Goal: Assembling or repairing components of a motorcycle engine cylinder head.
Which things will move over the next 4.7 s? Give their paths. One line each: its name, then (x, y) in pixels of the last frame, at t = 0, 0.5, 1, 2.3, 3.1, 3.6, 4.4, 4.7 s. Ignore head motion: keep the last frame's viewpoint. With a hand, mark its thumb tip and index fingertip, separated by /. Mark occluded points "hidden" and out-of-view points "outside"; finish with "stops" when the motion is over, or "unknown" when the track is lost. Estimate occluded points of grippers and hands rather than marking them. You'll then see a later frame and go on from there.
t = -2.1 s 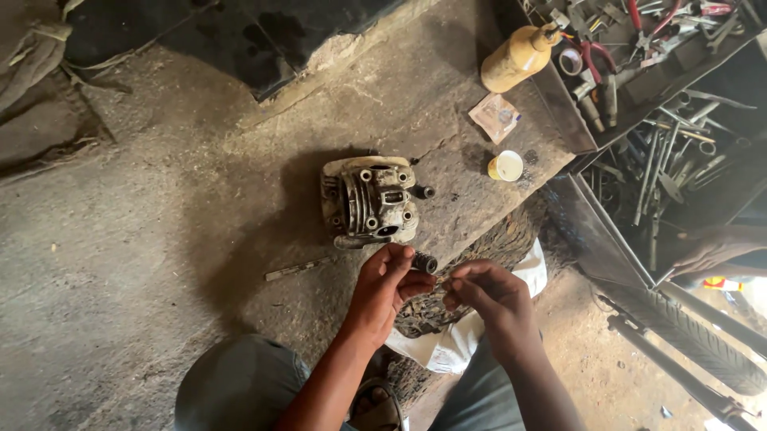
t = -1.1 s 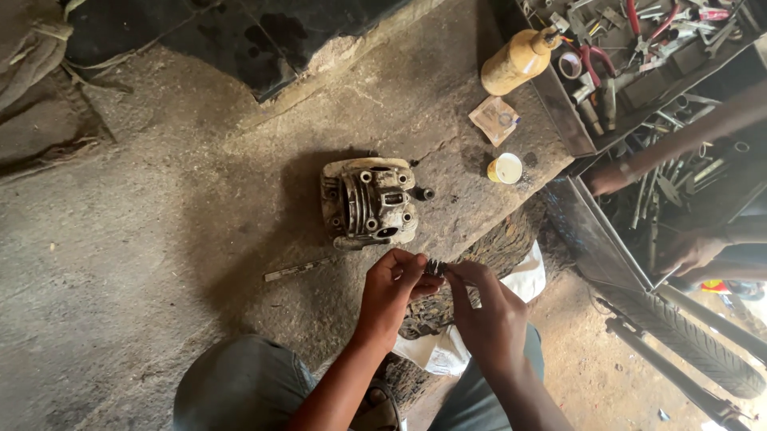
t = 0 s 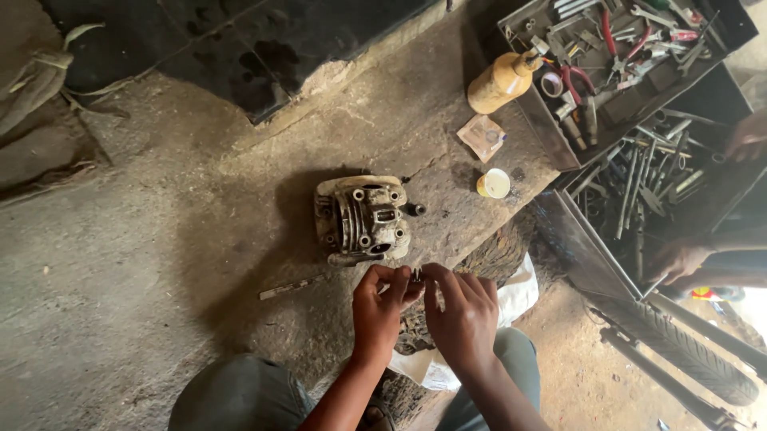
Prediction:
dark coiled valve spring: (415, 275) (409, 273) (410, 269) (407, 269) (410, 276) (408, 277) (423, 291) (424, 293)
left hand: (405, 269)/(408, 282) (397, 266)/(401, 276) (394, 263)/(399, 271) (390, 263)/(397, 269) (394, 268)/(406, 273) (392, 265)/(402, 273) (411, 278)/(414, 286) (413, 280)/(416, 288)
right hand: (428, 278)/(427, 271) (424, 278)/(426, 268) (424, 276)/(426, 270) (424, 278)/(426, 269) (431, 285)/(433, 278) (432, 291)/(428, 278) (440, 298)/(429, 284) (436, 302)/(431, 289)

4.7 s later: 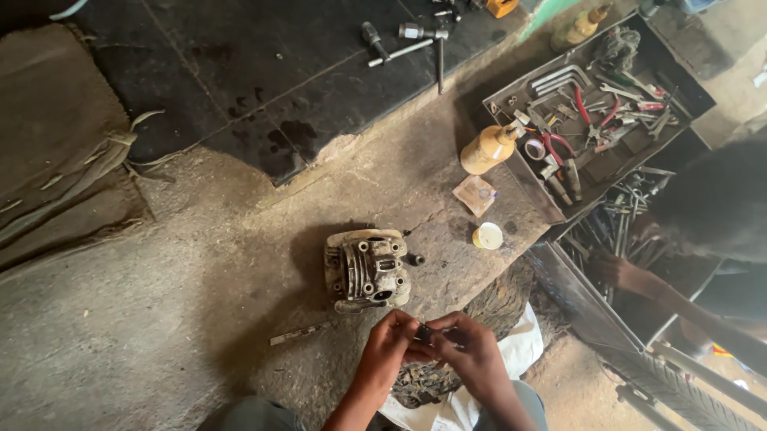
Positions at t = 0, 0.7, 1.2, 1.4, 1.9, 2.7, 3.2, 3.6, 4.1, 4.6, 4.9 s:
dark coiled valve spring: (423, 333) (393, 318) (391, 310) (387, 307) hidden hidden hidden hidden hidden hidden hidden
left hand: (412, 320)/(416, 329) (381, 314)/(384, 312) (370, 308)/(353, 301) (383, 309)/(351, 288) (382, 306)/(361, 292) (381, 308)/(363, 290) (382, 309)/(359, 280) (382, 309)/(360, 284) (384, 308)/(362, 285) (381, 310)/(347, 286) (379, 313)/(348, 288)
right hand: (434, 340)/(430, 329) (403, 329)/(403, 318) (397, 316)/(400, 309) (393, 312)/(399, 309) (395, 309)/(411, 306) (390, 311)/(403, 279) (394, 304)/(405, 274) stops

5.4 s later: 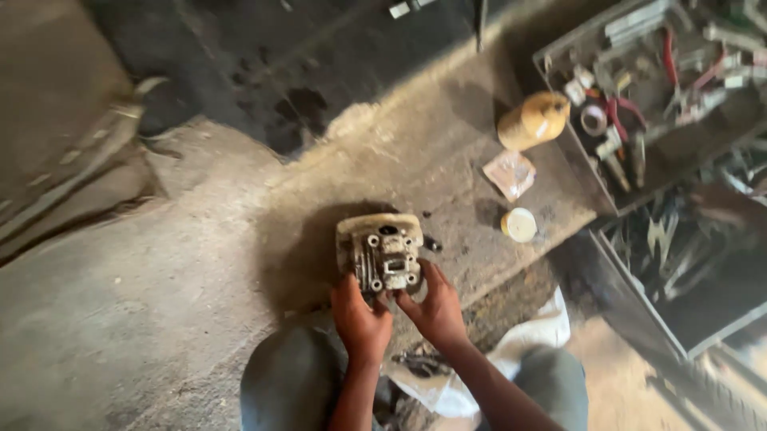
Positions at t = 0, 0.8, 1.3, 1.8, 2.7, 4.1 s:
left hand: (383, 293)/(358, 273) (389, 299)/(368, 277) (391, 304)/(377, 278) (397, 302)/(377, 275) (384, 301)/(366, 277) (387, 301)/(367, 275)

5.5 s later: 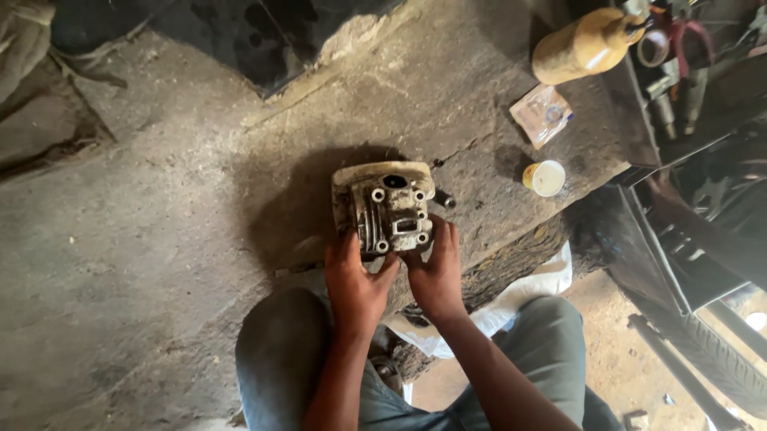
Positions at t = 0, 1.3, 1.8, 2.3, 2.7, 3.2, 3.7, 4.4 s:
left hand: (394, 255)/(370, 236) (396, 256)/(372, 240) (396, 254)/(370, 233) (397, 251)/(366, 225) (395, 250)/(364, 226) (395, 250)/(370, 231) (391, 252)/(370, 229) (395, 252)/(369, 219)

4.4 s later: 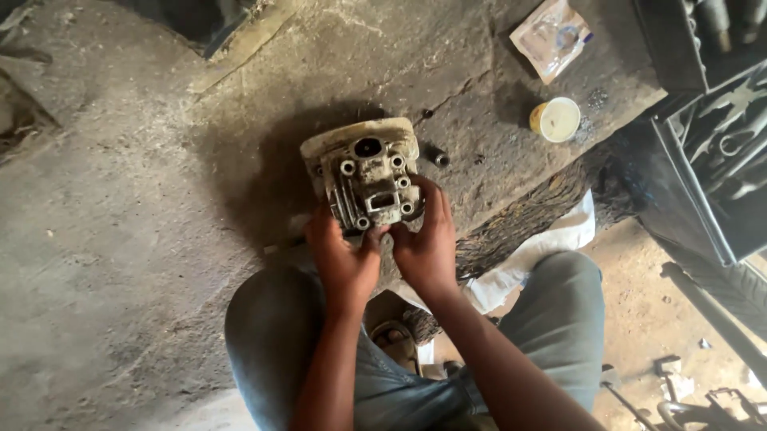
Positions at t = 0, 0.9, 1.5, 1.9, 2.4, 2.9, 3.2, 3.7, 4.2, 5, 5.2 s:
finned metal cylinder head: (363, 174) (369, 171) (364, 167) (367, 167) (370, 174) (371, 170) (373, 165) (370, 160) (366, 164) (360, 158) (361, 152)
left hand: (386, 223)/(351, 190) (381, 212)/(351, 192) (379, 218)/(335, 199) (383, 215)/(338, 196) (388, 218)/(359, 184) (384, 215)/(362, 194) (385, 213)/(362, 192) (376, 221)/(330, 186) (375, 215)/(335, 187) (369, 198)/(333, 174) (365, 200)/(326, 178)
right hand: (401, 223)/(417, 176) (402, 221)/(417, 175) (384, 218)/(414, 167) (389, 224)/(417, 165) (392, 227)/(419, 169) (395, 225)/(422, 162) (395, 220)/(417, 164) (391, 217)/(416, 168) (387, 214)/(414, 162) (387, 209)/(408, 165) (385, 202)/(410, 166)

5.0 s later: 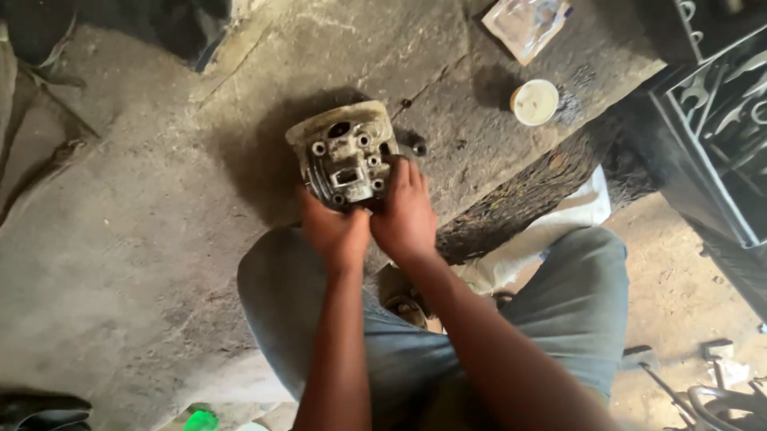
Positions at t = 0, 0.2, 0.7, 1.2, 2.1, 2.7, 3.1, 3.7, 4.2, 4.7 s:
finned metal cylinder head: (343, 153) (343, 148) (351, 158) (350, 157) (344, 166) (349, 154) (359, 154) (346, 152) (349, 159) (351, 160)
left hand: (356, 189)/(321, 170) (353, 192)/(317, 173) (355, 199)/(327, 176) (361, 198)/(330, 179) (360, 210)/(333, 180) (367, 201)/(338, 164) (365, 198)/(349, 169) (361, 202)/(335, 174) (364, 208)/(337, 179) (367, 206)/(340, 183)
right hand: (371, 199)/(387, 157) (368, 193)/(388, 158) (373, 207)/(400, 172) (372, 208)/(399, 165) (366, 215)/(390, 161) (375, 205)/(406, 157) (383, 206)/(409, 159) (367, 203)/(394, 152) (373, 208)/(399, 162) (375, 205)/(399, 163)

